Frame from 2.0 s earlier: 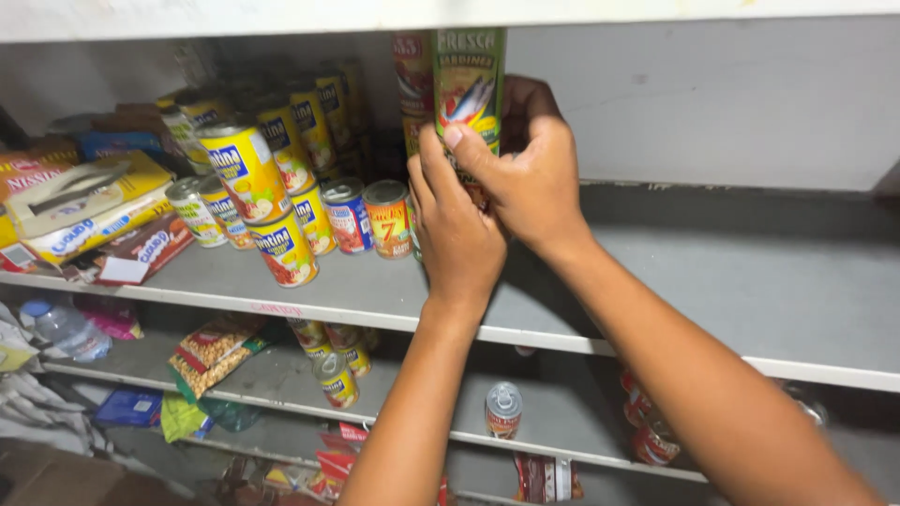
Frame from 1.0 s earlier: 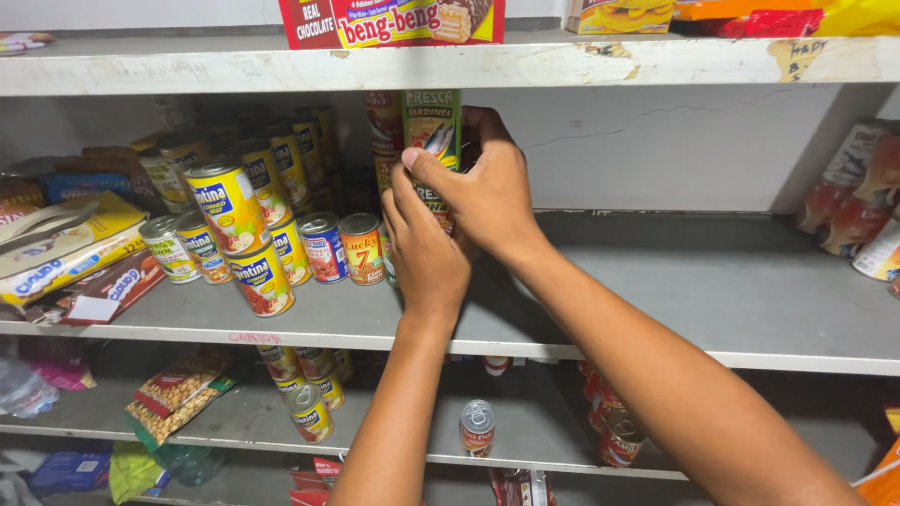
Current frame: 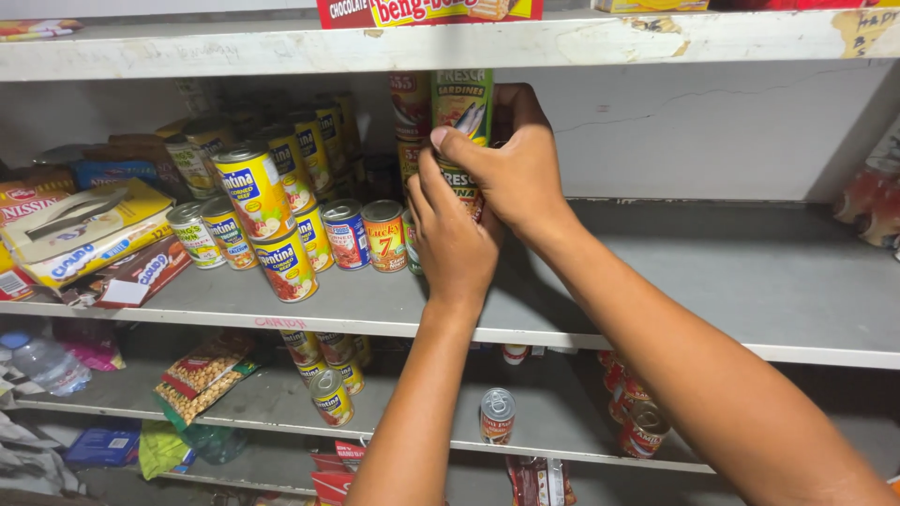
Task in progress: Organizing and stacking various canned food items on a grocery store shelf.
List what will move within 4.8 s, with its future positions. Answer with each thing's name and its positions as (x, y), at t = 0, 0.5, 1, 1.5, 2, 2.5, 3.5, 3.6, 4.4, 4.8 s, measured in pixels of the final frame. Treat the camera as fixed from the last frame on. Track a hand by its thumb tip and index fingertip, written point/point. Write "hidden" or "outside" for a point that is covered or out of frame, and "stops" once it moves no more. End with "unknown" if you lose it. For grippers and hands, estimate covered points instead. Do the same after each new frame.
green Fresca sardines can: (463, 105) (460, 112) (468, 105) (461, 106) (445, 122) (456, 118) (503, 143) (546, 149) (684, 178) (756, 164)
green Fresca hot and spicy tuna can: (463, 190) (461, 197) (455, 202) (460, 196) (456, 210) (470, 212) (533, 229) (559, 236) (646, 270) (655, 258)
green Fresca tuna can: hidden hidden (464, 298) (468, 281) (471, 264) (490, 262) (556, 274) (577, 278) (593, 264) (616, 257)
left hand: (495, 188)/(424, 145) (497, 201)/(431, 167) (496, 208)/(440, 160) (492, 199)/(430, 163) (489, 242)/(418, 206) (522, 236)/(473, 219) (598, 256)/(537, 206) (616, 268)/(567, 212) (645, 262)/(590, 204) (665, 256)/(630, 214)
right hand: (441, 134)/(472, 101) (442, 139)/(473, 102) (442, 139)/(475, 108) (447, 136)/(460, 112) (434, 147)/(457, 92) (440, 154)/(477, 94) (496, 195)/(517, 128) (530, 192)/(559, 122) (647, 218)/(666, 178) (692, 209)/(708, 175)

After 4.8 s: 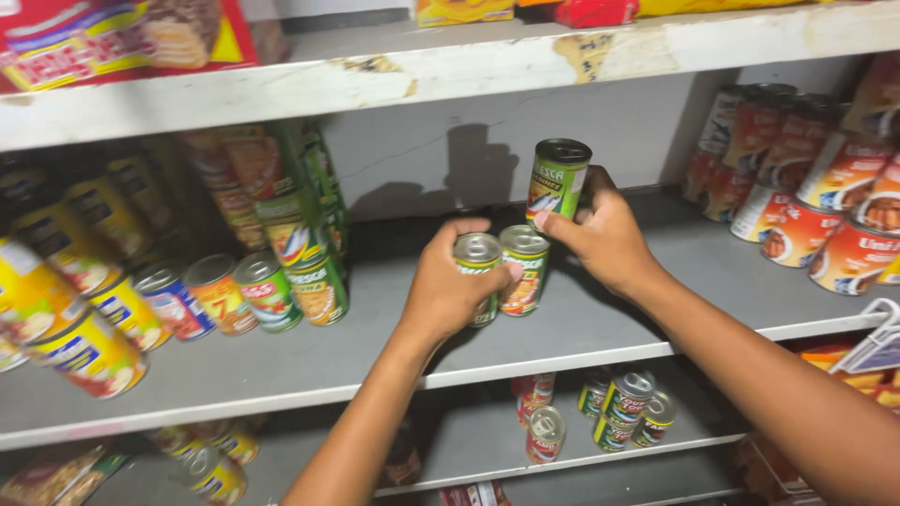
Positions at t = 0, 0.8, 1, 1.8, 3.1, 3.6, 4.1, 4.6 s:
green Fresca sardines can: (557, 183) hidden hidden (695, 153) (718, 148) stops
green Fresca tuna can: (477, 277) (658, 157) (660, 173) (647, 199) (656, 194) (697, 172) (697, 184) (694, 179)
left hand: (519, 271)/(487, 228) (712, 154)/(666, 103) (699, 172)/(653, 136) (695, 190)/(654, 155) (684, 211)/(654, 178) (693, 192)/(705, 188) (737, 197)/(687, 175) (725, 191)/(678, 186)
right hand: (543, 216)/(556, 176) (656, 208)/(670, 176) (661, 205)/(680, 184) (693, 192)/(705, 179) (698, 177)/(704, 169) (666, 180)/(672, 173) (775, 135)/(778, 124) (768, 137)/(771, 127)

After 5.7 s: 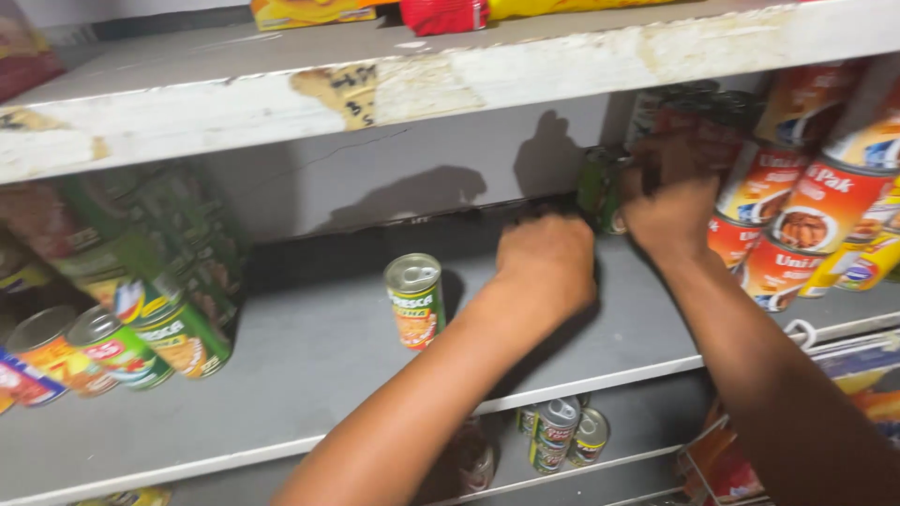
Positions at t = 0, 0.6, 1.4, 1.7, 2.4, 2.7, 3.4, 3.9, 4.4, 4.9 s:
green Fresca hot and spicy tuna can: (416, 301) (460, 280) (586, 132) (606, 137) (622, 138) stops
left hand: (574, 275)/(564, 250) (459, 307)/(458, 236) (605, 139)/(584, 94) (621, 135)/(606, 99) (635, 138)/(629, 124) (632, 138)/(618, 105) (631, 147)/(619, 104) (633, 145)/(607, 100) (594, 192)/(567, 158) (282, 314)/(246, 285)
right hand: (640, 165)/(644, 152) (566, 254)/(564, 248) (574, 251)/(573, 245) (580, 250)/(580, 250) (585, 244)/(579, 242) (583, 247)/(579, 246) (582, 243)/(579, 243) (572, 240)/(571, 231) (574, 248)/(563, 232) (460, 280)/(458, 269)

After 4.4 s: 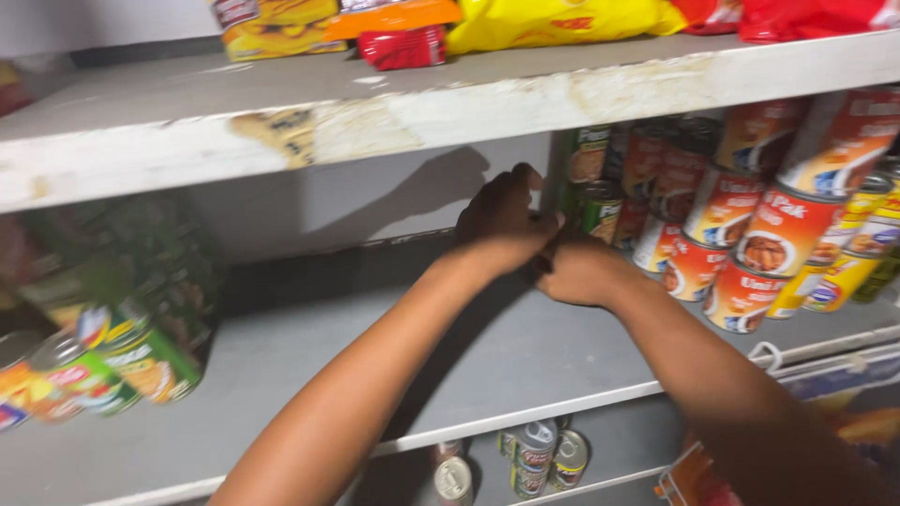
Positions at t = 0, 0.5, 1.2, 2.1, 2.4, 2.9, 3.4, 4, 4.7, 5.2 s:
green Fresca tuna can: outside outside outside outside outside outside (48, 230) (334, 199) (421, 262) (452, 248)
green Fresca sardines can: (91, 309) (91, 309) (62, 309) (92, 320) (81, 321) (47, 341) (52, 326) (211, 267) (364, 217) (340, 220)
green Fresca tuna can: (152, 365) (152, 365) (154, 347) (164, 365) (158, 368) (134, 385) (118, 388) (271, 366) (366, 276) (363, 304)
left hand: (558, 221)/(534, 186) (221, 350)/(180, 321) (138, 340)/(38, 322) (138, 362)/(10, 322) (132, 368)/outside (95, 379)/outside (86, 387)/outside (234, 301)/(187, 278) (376, 254)/(327, 205) (359, 253)/(309, 211)
right hand: (542, 274)/(533, 257) (424, 307)/(424, 295) outside/(28, 201) outside/(58, 210) outside/(42, 215) outside/(35, 231) (70, 226)/(65, 222) (328, 204)/(332, 190) (408, 276)/(424, 252) (443, 266)/(467, 221)

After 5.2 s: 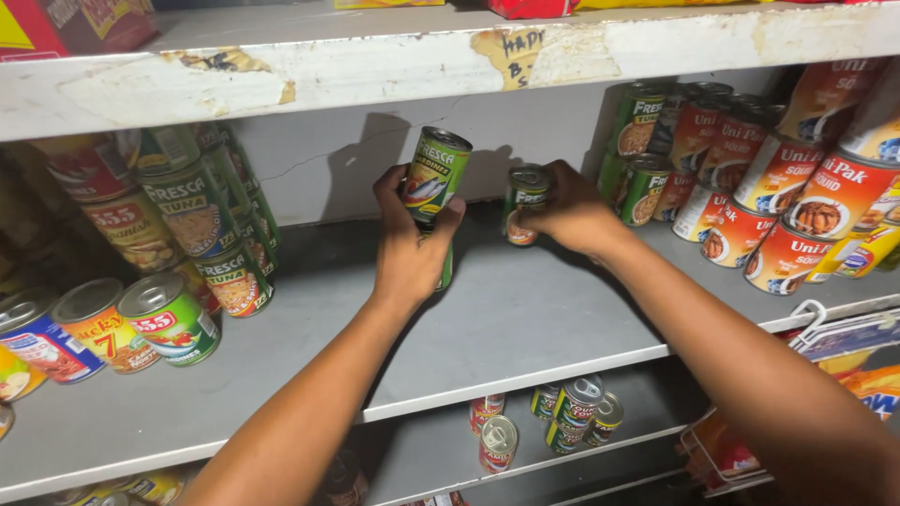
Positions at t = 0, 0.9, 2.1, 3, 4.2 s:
green Fresca tuna can: (526, 205) (663, 128) (659, 128) (660, 128) (658, 113)
green Fresca sardines can: (435, 176) (438, 175) (437, 173) (434, 175) (609, 214)
green Fresca tuna can: (439, 260) (440, 262) (441, 261) (443, 261) (460, 248)
left hand: (458, 204)/(405, 167) (459, 204)/(405, 169) (458, 204)/(403, 168) (460, 205)/(406, 170) (490, 232)/(436, 180)
right hand: (515, 223)/(533, 183) (651, 139)/(696, 99) (660, 133)/(678, 90) (691, 104)/(691, 76) (615, 223)/(625, 167)

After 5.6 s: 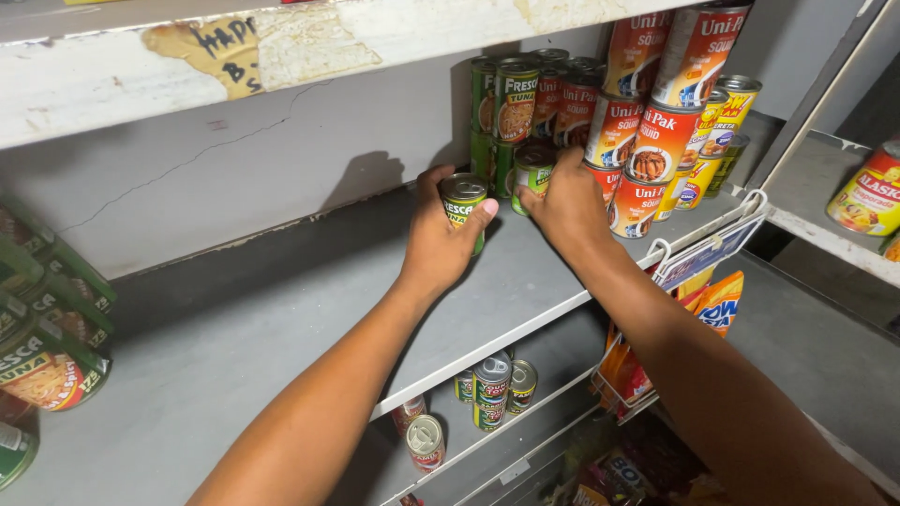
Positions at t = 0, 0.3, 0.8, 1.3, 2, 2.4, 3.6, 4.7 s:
green Fresca tuna can: (515, 103) (515, 103) (515, 103) (515, 103) (515, 103) (515, 103) (515, 103) (526, 75)
green Fresca tuna can: (463, 211) (464, 214) (462, 209) (467, 191) (564, 99) (580, 102) (573, 108) (566, 112)
left hand: (493, 204)/(452, 170) (493, 206)/(451, 173) (489, 221)/(445, 169) (496, 209)/(446, 153) (599, 108)/(529, 67) (616, 125)/(554, 71) (601, 140)/(537, 96) (534, 59)/(529, 35)
right hand: (521, 191)/(564, 167) (527, 189)/(569, 168) (530, 193)/(570, 165) (516, 229)/(522, 218) (533, 237)/(532, 222) (527, 234)/(529, 231) stops

